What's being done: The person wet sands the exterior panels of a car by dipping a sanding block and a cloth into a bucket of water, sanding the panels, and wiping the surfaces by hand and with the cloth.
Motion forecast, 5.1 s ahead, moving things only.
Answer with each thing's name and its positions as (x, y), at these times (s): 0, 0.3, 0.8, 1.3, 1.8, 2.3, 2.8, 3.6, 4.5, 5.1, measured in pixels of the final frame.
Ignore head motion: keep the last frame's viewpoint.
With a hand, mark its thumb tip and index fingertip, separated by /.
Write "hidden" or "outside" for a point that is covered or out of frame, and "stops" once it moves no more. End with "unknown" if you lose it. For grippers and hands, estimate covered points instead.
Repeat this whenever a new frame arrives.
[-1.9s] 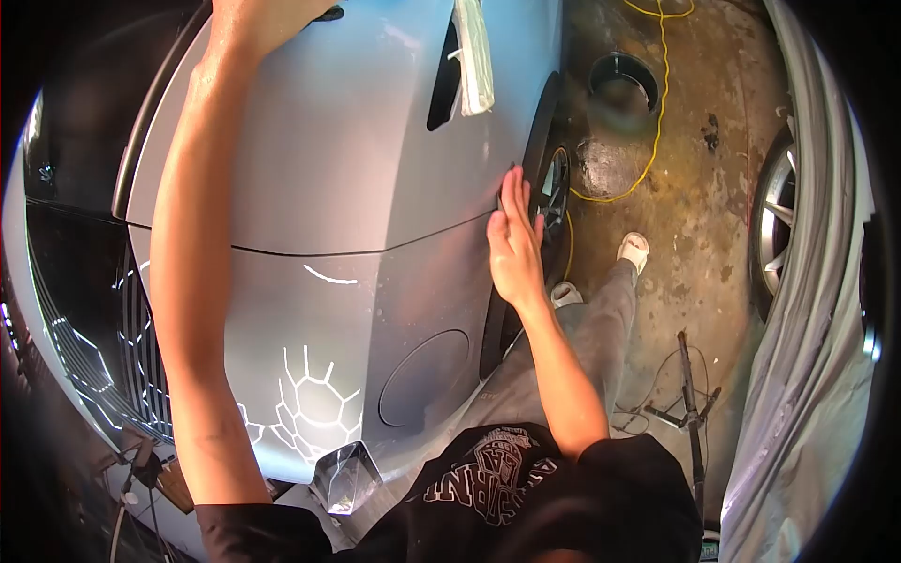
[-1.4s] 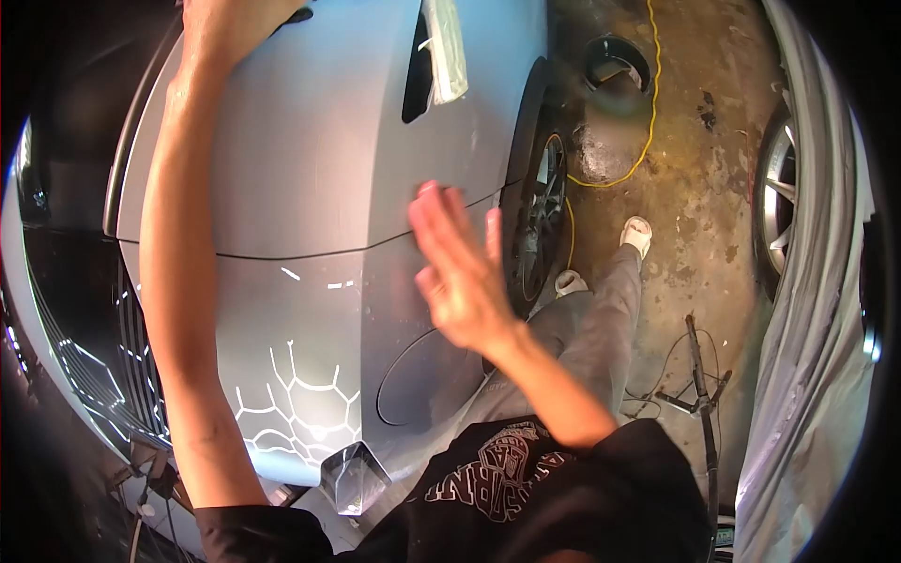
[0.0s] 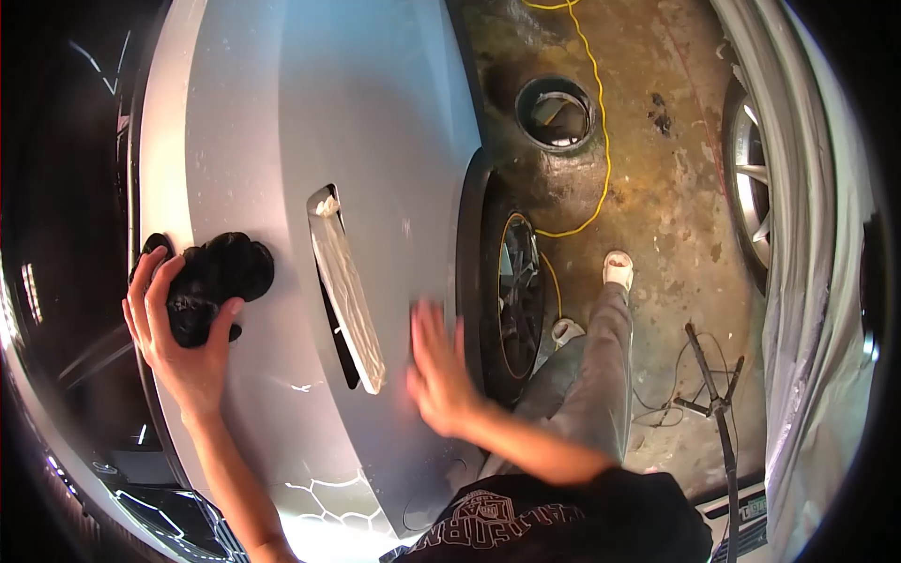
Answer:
dark sanding block: (427, 324) (434, 253) (411, 330) (406, 302) (423, 276) (371, 194) (464, 213) (373, 228) (373, 216) (428, 250)
black cloth: (214, 284) (213, 283) (214, 282) (213, 284) (214, 282) (220, 268) (218, 268) (220, 250) (225, 253) (229, 250)
left hand: (229, 301)/(176, 260) (229, 299)/(175, 259) (224, 298)/(176, 256) (227, 291)/(175, 255) (228, 290)/(175, 256) (234, 282)/(182, 241) (228, 273)/(184, 238) (221, 262)/(185, 221) (225, 259)/(190, 217) (243, 264)/(192, 225)
right hand: (405, 342)/(422, 282) (415, 286)/(435, 234) (398, 370)/(394, 313) (399, 344)/(389, 284) (413, 313)/(424, 257) (365, 278)/(354, 207) (469, 199)/(496, 149) (369, 275)/(347, 216) (370, 284)/(354, 220) (408, 278)/(424, 222)

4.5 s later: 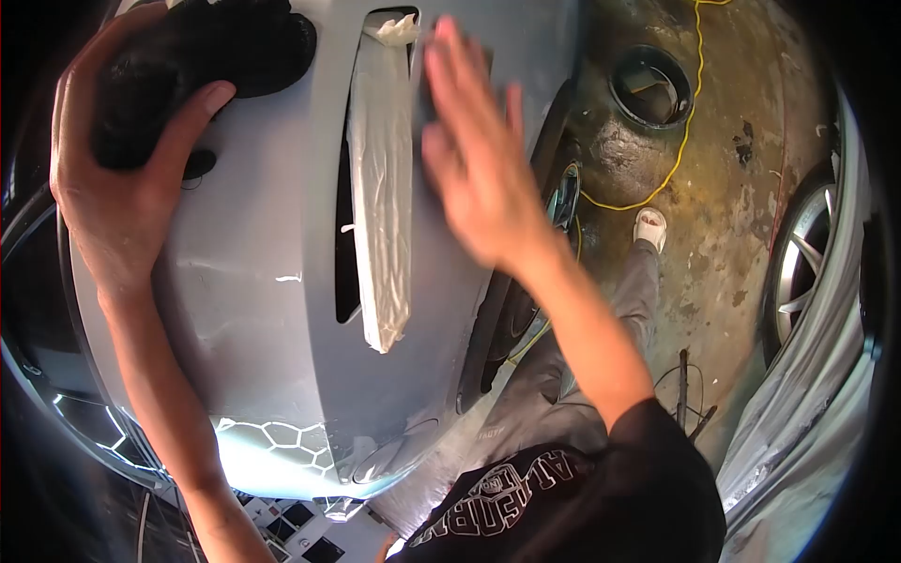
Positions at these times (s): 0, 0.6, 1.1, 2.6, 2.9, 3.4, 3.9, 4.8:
dark sanding block: (458, 82) (501, 162) (457, 254) hidden outside (493, 52) (431, 227) (323, 313)
black cloth: (197, 70) (202, 63) (199, 62) (192, 71) (187, 71) (182, 60) (182, 57) (195, 160)
left hand: (196, 82)/(159, 4) (220, 92)/(156, 15) (219, 96)/(161, 13) (217, 116)/(169, 34) (210, 121)/(167, 37) (199, 107)/(165, 17) (216, 82)/(162, 8) (204, 76)/(146, 12)
right hand: (415, 178)/(427, 77) (463, 188)/(506, 125) (414, 289)/(439, 199) unknown

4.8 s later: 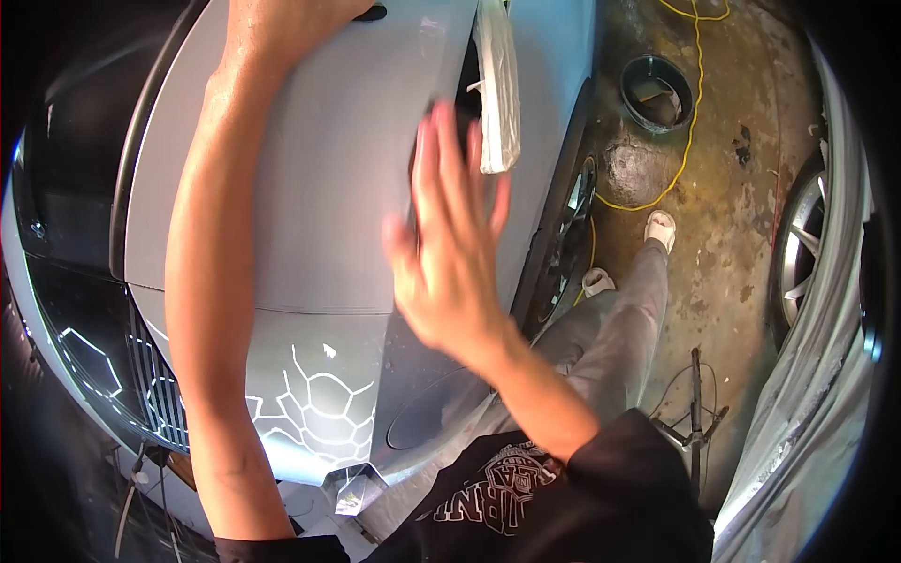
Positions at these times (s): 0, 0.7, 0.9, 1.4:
dark sanding block: (436, 155) (437, 145) (434, 194) (440, 170)
right hand: (383, 216)/(430, 128) (372, 195)/(427, 105) (376, 270)/(418, 178) (389, 261)/(422, 165)

